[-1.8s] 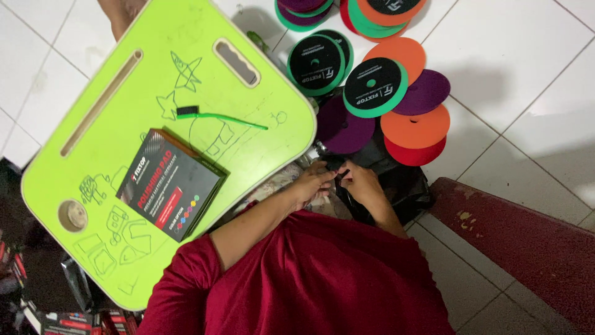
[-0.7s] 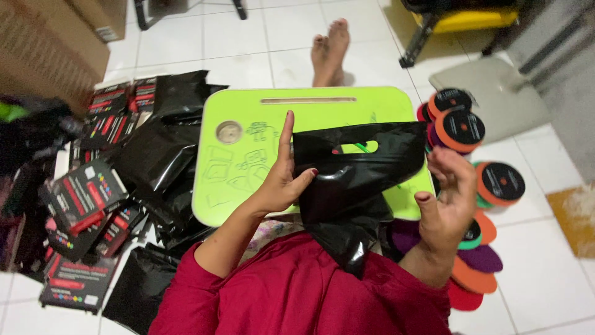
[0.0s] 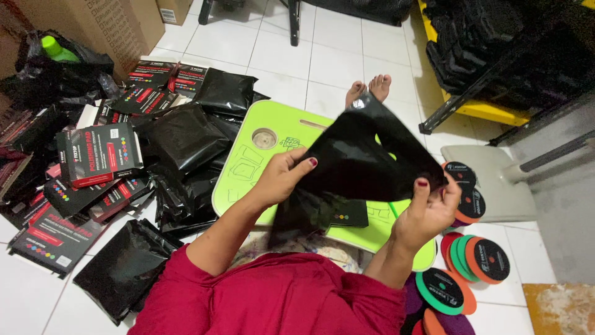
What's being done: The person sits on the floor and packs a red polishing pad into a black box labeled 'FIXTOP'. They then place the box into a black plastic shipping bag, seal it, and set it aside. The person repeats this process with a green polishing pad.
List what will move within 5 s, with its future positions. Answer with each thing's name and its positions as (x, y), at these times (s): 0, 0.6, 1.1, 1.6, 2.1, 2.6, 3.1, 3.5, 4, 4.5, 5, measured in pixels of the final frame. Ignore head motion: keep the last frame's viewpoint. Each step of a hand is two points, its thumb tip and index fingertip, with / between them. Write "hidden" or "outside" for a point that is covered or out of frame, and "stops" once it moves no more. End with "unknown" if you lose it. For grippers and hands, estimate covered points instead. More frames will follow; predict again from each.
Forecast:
black plastic shipping bag: (353, 167) (339, 207) (361, 214) (324, 179) (336, 154) (335, 156) (322, 166) (331, 170) (313, 174) (286, 161) (291, 166)
left hand: (314, 162)/(321, 157) (315, 198)/(314, 188) (302, 206)/(311, 194) (257, 138)/(262, 111) (307, 165)/(324, 171) (313, 171)/(311, 177) (319, 180)/(307, 193) (307, 169)/(309, 167) (301, 165)/(304, 165) (277, 160)/(283, 162) (280, 158)/(285, 160)
right hand: (422, 178)/(444, 172) (378, 201)/(403, 187) (427, 212)/(446, 208) (411, 195)/(418, 196) (376, 181)/(370, 179) (359, 195)/(351, 184) (324, 195)/(330, 201) (315, 201)/(321, 201) (296, 202)/(301, 185) (377, 197)/(378, 191) (362, 194)/(364, 195)

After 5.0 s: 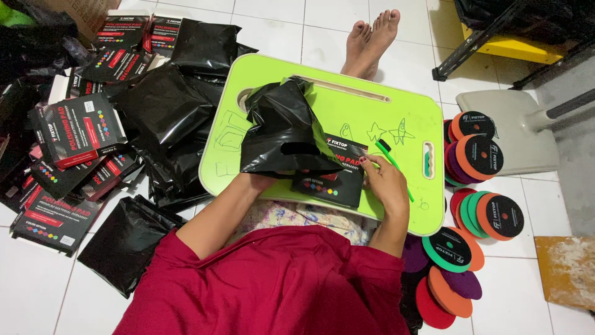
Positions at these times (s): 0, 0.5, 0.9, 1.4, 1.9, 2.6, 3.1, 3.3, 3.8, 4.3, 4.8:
black plastic shipping bag: (282, 132) (284, 136) (294, 134) (266, 95) (272, 68) (245, 72) (266, 70) (285, 85) (280, 95) stops
black FIXTOP polishing pad box: (332, 170) (329, 176) (332, 198) (354, 168) (318, 170) (313, 148) (319, 146) (329, 145) (337, 142) stops
left hand: (267, 126)/(275, 126) (261, 129)/(269, 128) (266, 133)/(272, 131) (245, 95)/(252, 91) (250, 78)/(260, 75) (254, 91)/(260, 89) (270, 96)/(275, 95) (264, 107)/(278, 107) (272, 101)/(290, 96) (290, 114)/(296, 118) (287, 127)/(288, 119)
right hand: (361, 159)/(364, 159) (360, 156)/(371, 151) (360, 165)/(376, 173) (402, 170)/(398, 165) (370, 183)/(377, 149) (329, 179)/(335, 170) (317, 183)/(329, 170) (318, 178)/(336, 169) (318, 175)/(342, 165) (317, 174)/(344, 164) (355, 170)/(379, 159)

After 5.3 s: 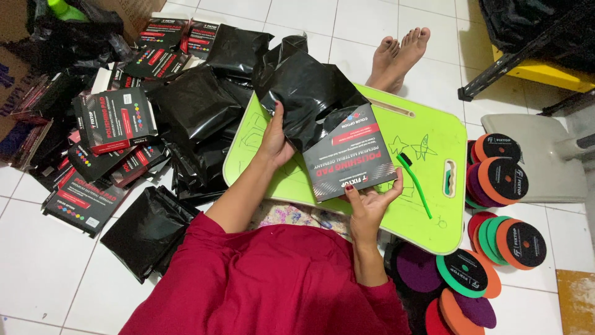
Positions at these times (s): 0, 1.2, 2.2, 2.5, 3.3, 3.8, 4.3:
black plastic shipping bag: (307, 93) (317, 85) (345, 122) (339, 137) (343, 154) (345, 155) (340, 149)
black FIXTOP polishing pad box: (348, 154) (345, 151) (333, 191) (318, 217) (315, 223) (320, 223) (320, 224)
left hand: (281, 101)/(301, 98) (312, 118)/(314, 111) (324, 159)/(324, 144) (313, 175)/(310, 161) (306, 187)/(305, 178) stops
right hand: (349, 183)/(400, 169) (347, 180)/(393, 169) (371, 178)/(379, 165) (364, 201)/(366, 193) (361, 226)/(360, 225) (366, 225)/(369, 226) (375, 220)/(370, 214)

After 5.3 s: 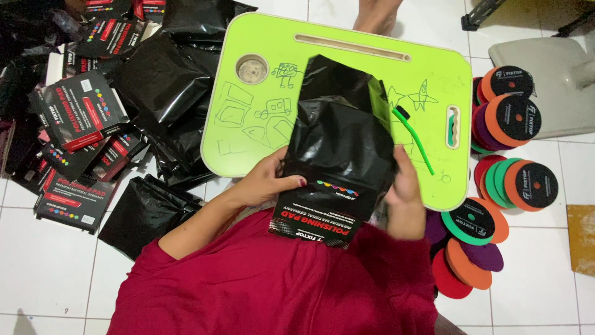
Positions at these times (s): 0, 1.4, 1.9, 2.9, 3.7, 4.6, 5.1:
black plastic shipping bag: (342, 126) (329, 113) (333, 120) (325, 149) (341, 122) (335, 122) (340, 117)
black FIXTOP polishing pad box: (322, 202) (316, 201) (321, 199) (316, 206) (342, 139) (335, 132) (340, 126)
left hand: (306, 180)/(309, 156) (294, 170)/(292, 163) (290, 176)/(287, 156) (290, 200)/(296, 184) (308, 185)/(305, 115) (300, 164)/(301, 117) (291, 153)/(301, 128)
right hand: (398, 148)/(378, 140) (341, 203)/(368, 163) (342, 218)/(384, 180) (362, 216)/(362, 235) (376, 181)/(391, 154) (382, 167)/(385, 155) (390, 172)/(394, 156)

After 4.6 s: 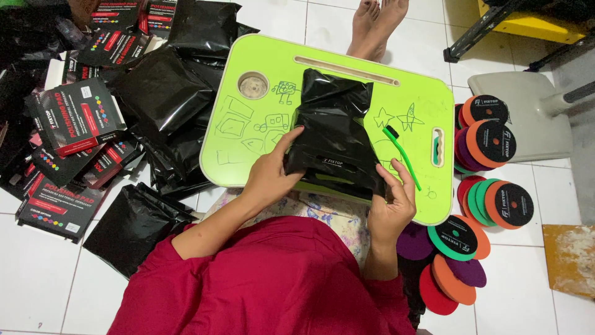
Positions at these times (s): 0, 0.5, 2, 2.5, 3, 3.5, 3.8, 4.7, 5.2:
black plastic shipping bag: (335, 135) (340, 131) (344, 141) (362, 142) (364, 147) (361, 156) (356, 159) (362, 159) (362, 161)
left hand: (301, 173)/(303, 129) (293, 163)/(304, 139) (301, 83)/(309, 85) (324, 113)/(321, 105) (322, 111)/(320, 107) (336, 137)/(336, 135) (333, 142)/(337, 140) (335, 148)/(339, 147) (335, 146)/(337, 146)
right hand: (378, 179)/(380, 167) (384, 185)/(388, 170) (386, 143)/(405, 124) (415, 133)/(424, 130) (421, 133)/(434, 128) (362, 144)/(395, 117) (353, 151)/(359, 127) (345, 151)/(360, 138) (353, 152)/(360, 137)

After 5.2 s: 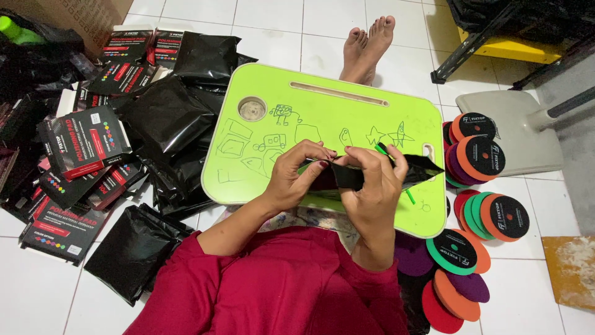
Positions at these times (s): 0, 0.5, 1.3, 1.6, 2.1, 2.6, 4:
left hand: (325, 162)/(327, 161) (332, 175)/(328, 161) (335, 180)/(332, 175) (336, 183)/(333, 176) (332, 182)/(329, 175) (331, 185)/(328, 174) (325, 175)/(325, 170)
right hand: (343, 167)/(348, 153) (361, 177)/(355, 155) (362, 183)/(358, 159) (360, 183)/(355, 160) (369, 185)/(366, 160) (374, 183)/(372, 163) (373, 178)/(420, 134)

